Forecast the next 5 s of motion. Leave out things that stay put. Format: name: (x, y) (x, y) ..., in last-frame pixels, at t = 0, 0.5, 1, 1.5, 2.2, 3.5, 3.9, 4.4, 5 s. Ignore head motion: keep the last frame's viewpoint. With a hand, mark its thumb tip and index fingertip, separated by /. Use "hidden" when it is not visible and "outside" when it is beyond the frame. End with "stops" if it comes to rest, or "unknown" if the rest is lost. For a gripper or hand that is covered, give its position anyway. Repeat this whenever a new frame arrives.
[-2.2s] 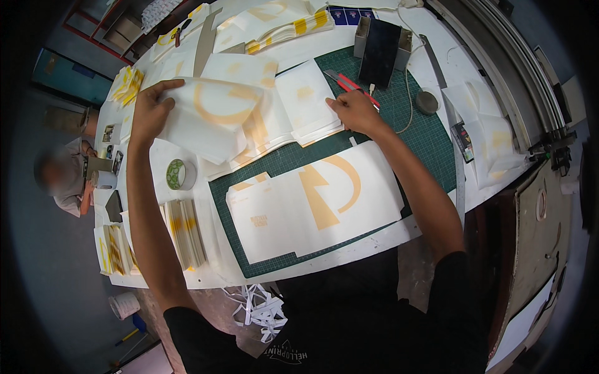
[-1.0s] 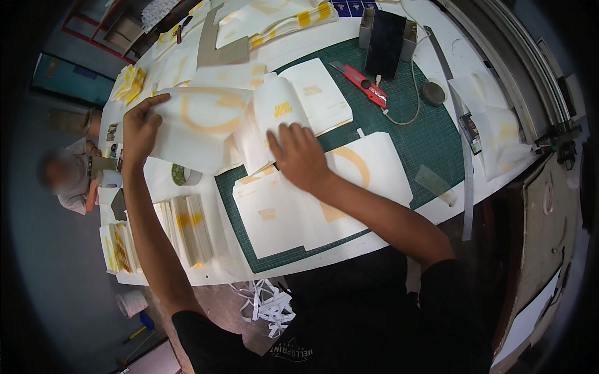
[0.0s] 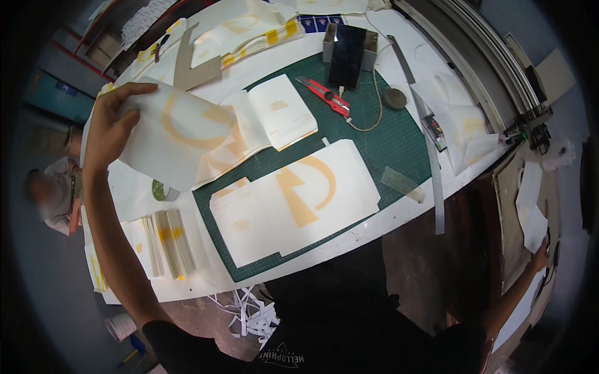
translucent sheet with yellow logo: (178, 131) (178, 134) (160, 176) (163, 177) (170, 174) (176, 169) (179, 170) (171, 176) (168, 178)
creased sheet with yellow logo: (532, 208) (511, 214) stops
creased sheet with yellow logo: (257, 122) (257, 122) (252, 125) (254, 121) (256, 117) (245, 116) (232, 130) (230, 130) (235, 127)
left hand: (130, 121)/(150, 93) (126, 135)/(145, 108) (108, 188)/(118, 158) (116, 186)/(128, 157) (121, 187)/(134, 157) (127, 189)/(139, 161) (130, 192)/(146, 162) (125, 198)/(135, 169) (123, 199)/(126, 172)
right hand: (546, 237)/(545, 245) (397, 156)/(403, 132) (308, 133)/(321, 114) (310, 113)/(321, 112) (307, 100)/(318, 106) (268, 112)/(267, 103) (241, 131)/(234, 112) (245, 164)/(228, 129) (255, 146)/(248, 133)

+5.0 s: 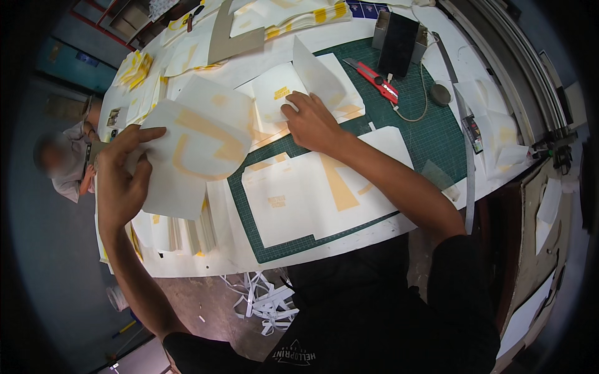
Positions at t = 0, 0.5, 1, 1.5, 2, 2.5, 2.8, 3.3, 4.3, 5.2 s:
translucent sheet with yellow logo: (197, 145) (188, 150) (173, 112) (282, 107) (282, 116) (281, 106) (275, 111) (275, 113) (285, 103) (304, 96)
creased sheet with yellow logo: (276, 98) (289, 91) (358, 29) (551, 207) (537, 236) (538, 229) stops
thin sheet with yellow print: hidden hidden hidden (359, 164) (359, 164) (359, 164) (344, 191) (344, 187) (337, 190) (337, 190)
left hand: (139, 166)/(147, 134) (125, 171)/(140, 142) (122, 148)/(147, 109) (227, 103)/(247, 84) (225, 111)/(245, 98) (226, 102)/(242, 91) (221, 103)/(236, 95) (219, 100)/(233, 96) (220, 98)/(234, 93) (287, 101)/(291, 85)
right hand: (291, 122)/(285, 108) (327, 73)/(330, 68) (424, 9)/(427, 7) (565, 240)/(563, 235) (548, 264)/(545, 265) (392, 248)/(419, 204) (371, 214)/(386, 186) (367, 194)/(384, 175) (339, 99)/(356, 80) (327, 137)/(325, 111)

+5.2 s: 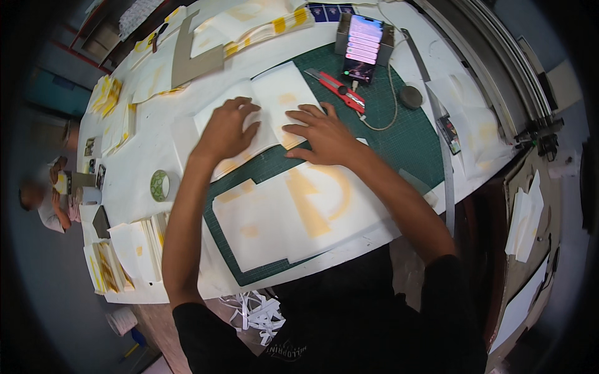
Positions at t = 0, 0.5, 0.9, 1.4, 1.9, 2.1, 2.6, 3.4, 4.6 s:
red utility knife: (340, 90) (326, 81) (320, 82) (338, 72) (303, 110) (312, 112) stops
translucent sheet with yellow logo: (266, 114) (267, 121) (265, 124) (248, 123) stops
left hand: (248, 123)/(250, 104) (280, 105)/(255, 76) (276, 103)/(255, 76) (299, 176)/(289, 148) (302, 187)/(291, 159) (247, 190)/(238, 170) (241, 217)/(221, 188) (232, 237)/(213, 224) (222, 221)/(212, 228)
right hand: (291, 156)/(288, 129) (330, 104)/(331, 88) (331, 98)/(328, 90) (347, 93)/(343, 82) (314, 123)/(309, 109) (335, 200)/(331, 181) (345, 241)/(342, 213) (363, 196)/(377, 165) (352, 175)/(380, 165)

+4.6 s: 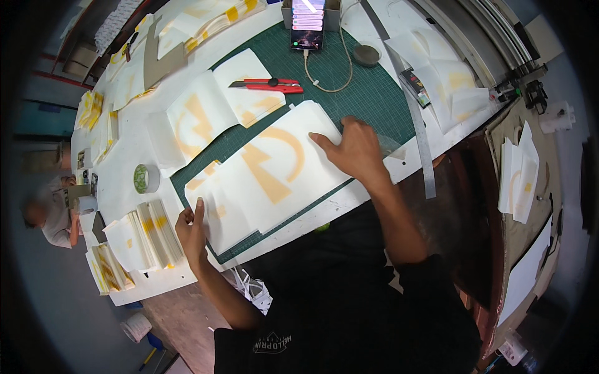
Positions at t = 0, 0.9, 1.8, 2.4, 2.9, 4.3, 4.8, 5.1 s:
thick stack of printed die-cut sheets: (264, 175) (268, 178) (254, 195) (260, 173) (258, 155) (260, 187) (268, 195) (269, 194)
left hand: (200, 201)/(195, 210) (214, 198)/(203, 198) (190, 250)/(181, 247) (206, 234)/(184, 222) (201, 221)/(186, 214) (209, 227)/(196, 227) (210, 228)/(200, 227) (208, 229)/(201, 229)
right hand: (315, 140)/(347, 127) (316, 135)/(342, 126) (330, 139)/(325, 120) (329, 162)/(334, 138) (323, 146)/(328, 133) (333, 164)/(336, 158) (334, 170)/(333, 161) (334, 169)/(331, 162)

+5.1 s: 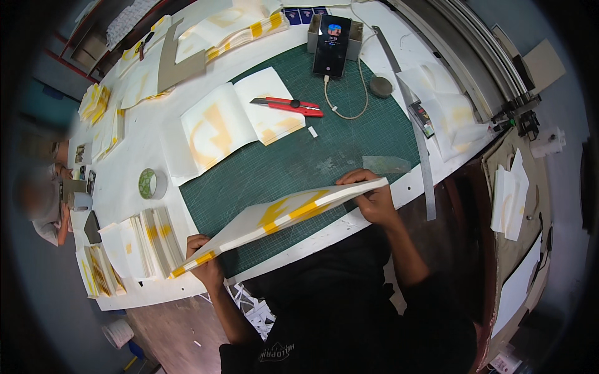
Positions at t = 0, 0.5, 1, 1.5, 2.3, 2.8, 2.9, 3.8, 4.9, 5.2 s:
thick stack of printed die-cut sheets: (281, 212) (275, 204) (272, 196) (274, 195) (274, 199) (267, 192) (269, 201) (269, 209) (268, 197) (267, 198)
left hand: (215, 243)/(208, 242) (215, 238)/(207, 238) (209, 239)/(203, 234) (223, 227)/(218, 221) (216, 214)/(217, 214) (204, 242)/(187, 230) (213, 245)/(188, 233) (220, 246)/(197, 241) (217, 239)/(201, 234) (217, 239)/(201, 235)
right hand: (346, 191)/(344, 184) (343, 185)/(342, 180) (347, 187)/(346, 176) (337, 178)/(344, 171) (334, 174)/(338, 165) (349, 180)/(350, 162) (346, 186)/(350, 166) (351, 184)/(361, 170) (348, 176)/(351, 167) (350, 179)/(353, 167)

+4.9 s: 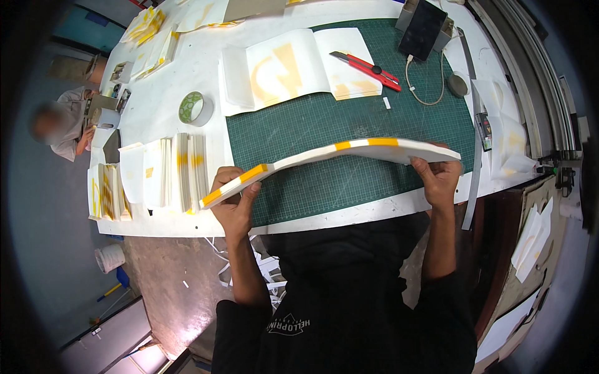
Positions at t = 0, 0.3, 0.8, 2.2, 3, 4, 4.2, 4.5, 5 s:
thick stack of printed die-cut sheets: (329, 151) (328, 151) (332, 151) (329, 167) (335, 164) (338, 158) stops
left hand: (258, 181)/(241, 172) (258, 181)/(241, 172) (257, 180)/(241, 173) (272, 173)/(261, 160) (340, 160)/(326, 159) stops
right hand: (412, 157)/(417, 149) (412, 161)/(417, 150) (409, 163)/(413, 152) (393, 150)/(398, 141) (394, 150)/(400, 146) (407, 170)/(420, 161) (408, 168)/(420, 164) (407, 167)/(422, 175) (409, 174)/(421, 166)

